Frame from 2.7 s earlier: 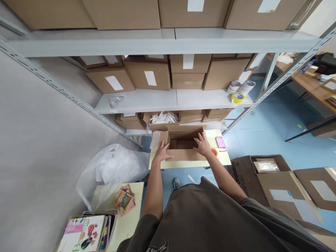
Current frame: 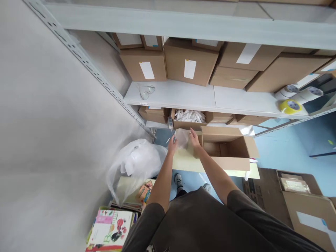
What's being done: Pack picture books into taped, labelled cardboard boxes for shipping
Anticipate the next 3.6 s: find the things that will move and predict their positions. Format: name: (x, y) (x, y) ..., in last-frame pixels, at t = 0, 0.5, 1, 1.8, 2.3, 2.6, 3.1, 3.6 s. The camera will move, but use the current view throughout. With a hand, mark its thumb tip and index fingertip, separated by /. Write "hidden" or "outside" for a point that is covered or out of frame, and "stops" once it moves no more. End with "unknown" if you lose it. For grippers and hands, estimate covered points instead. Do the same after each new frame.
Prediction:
white wrapped book packet: (182, 138) (181, 138) (174, 139) (209, 133) (224, 139) (219, 141) (214, 147) (214, 147)
left hand: (178, 138)/(175, 134) (175, 141)/(175, 140) (170, 142)/(169, 139) (203, 138)/(201, 129) (227, 147)/(223, 146) (222, 148)/(219, 147) (196, 145)/(193, 142) (201, 159)/(208, 150)
right hand: (189, 132)/(188, 129) (181, 136)/(181, 135) (174, 136)/(175, 133) (221, 140)/(220, 134) (239, 139)/(234, 132) (228, 134)/(225, 128) (241, 142)/(242, 134) (255, 150)/(249, 147)

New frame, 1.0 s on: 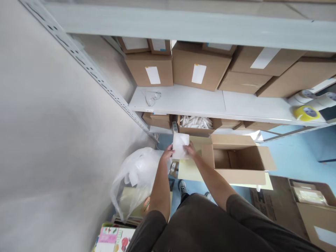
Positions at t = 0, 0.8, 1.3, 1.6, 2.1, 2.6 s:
white wrapped book packet: (181, 146) (221, 141) (236, 147) (229, 149) (224, 155) (224, 155)
left hand: (177, 150)/(175, 146) (215, 148)/(212, 137) (241, 157)/(235, 155) (235, 158)/(231, 156) (205, 154)/(202, 151) (211, 169)/(218, 159)
right hand: (182, 144)/(182, 140) (235, 151)/(233, 143) (254, 149)/(248, 141) (241, 143)/(237, 136) (255, 152)/(255, 142) (271, 160)/(263, 156)

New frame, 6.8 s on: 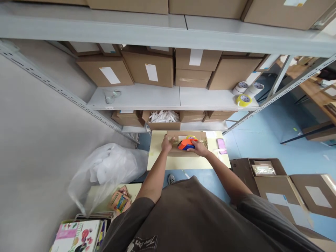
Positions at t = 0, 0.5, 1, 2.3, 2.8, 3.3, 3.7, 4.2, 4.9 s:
brown cardboard shipping box: hidden (188, 147) (188, 147) (188, 147) (188, 147) (188, 147) (194, 147) (204, 147) (192, 145)
orange and blue tape dispenser: (187, 144) (188, 142) (190, 142) (195, 137) (189, 139) (188, 138) (193, 139) (204, 140) (232, 145)
right hand: (187, 150)/(188, 142) (188, 147)/(189, 141) (188, 144)/(194, 143) (192, 140)/(198, 139) (186, 140)/(192, 140) (183, 140)/(190, 139) (188, 139)/(195, 138) (199, 144)/(204, 140) (231, 146)/(237, 146)

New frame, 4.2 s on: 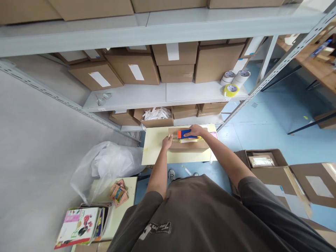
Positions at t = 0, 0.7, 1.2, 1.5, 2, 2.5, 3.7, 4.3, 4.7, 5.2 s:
brown cardboard shipping box: (188, 141) (176, 140) (172, 137) (168, 138) (159, 139) (189, 138) (161, 136) (176, 136) (178, 135) (157, 132)
orange and blue tape dispenser: (188, 134) (214, 137) (202, 136) (178, 130) (161, 131) (205, 133) (155, 131) (211, 135) (214, 136) (170, 124)
left hand: (171, 135)/(172, 138) (162, 135)/(162, 139) (155, 134)/(158, 138) unknown
right hand: (182, 137)/(190, 134) (212, 138)/(221, 138) (199, 137)/(208, 139) (178, 131)/(188, 133) (158, 134)/(168, 129) (201, 134)/(210, 135) (152, 132)/(160, 130) (207, 135)/(215, 136) (210, 137)/(218, 138) (168, 125)/(177, 127)

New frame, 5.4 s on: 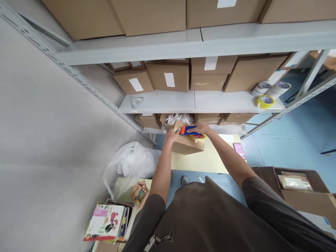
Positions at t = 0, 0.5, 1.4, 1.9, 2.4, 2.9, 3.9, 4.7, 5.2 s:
brown cardboard shipping box: (186, 139) (201, 142) (200, 144) (201, 143) (202, 146) (198, 146) stops
orange and blue tape dispenser: (191, 131) (204, 134) (225, 151) (225, 159) stops
white shipping label: (226, 137) (226, 137) (226, 137) (226, 137) (226, 137) (226, 137) (224, 135) (227, 134) (219, 132)
left hand: (179, 127)/(176, 130) (190, 132)/(189, 133) (188, 136)/(188, 137) (189, 136)/(188, 137) (188, 150)/(186, 147) (187, 151)/(184, 146) unknown
right hand: (187, 132)/(195, 132) (199, 135)/(207, 134) (222, 149)/(225, 151) unknown

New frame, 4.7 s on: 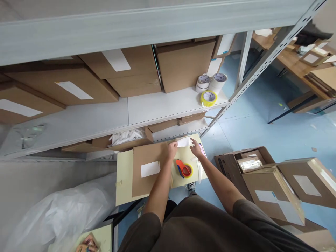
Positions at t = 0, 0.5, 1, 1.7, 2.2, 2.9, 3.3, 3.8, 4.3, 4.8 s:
white shipping label: (183, 142) (167, 150) (160, 151) (152, 166) (127, 178) (132, 186) (132, 190) (142, 204) (160, 196) (132, 168)
left hand: (177, 144)/(177, 147) (156, 148)/(151, 155) (153, 153)/(153, 156) (150, 174)/(149, 171) (121, 184)/(127, 176) (128, 197)/(133, 185) (131, 199)/(131, 184) (135, 208)/(140, 200) (160, 203)/(159, 204) (122, 177)/(127, 173)
right hand: (190, 147)/(189, 138) (174, 148)/(176, 149) (177, 146)/(178, 143) (150, 167)/(155, 166) (132, 193)/(139, 190) (143, 205)/(147, 202) (141, 213)/(147, 208) (140, 219)/(145, 211) (159, 204)/(163, 199) (172, 195)/(178, 193)

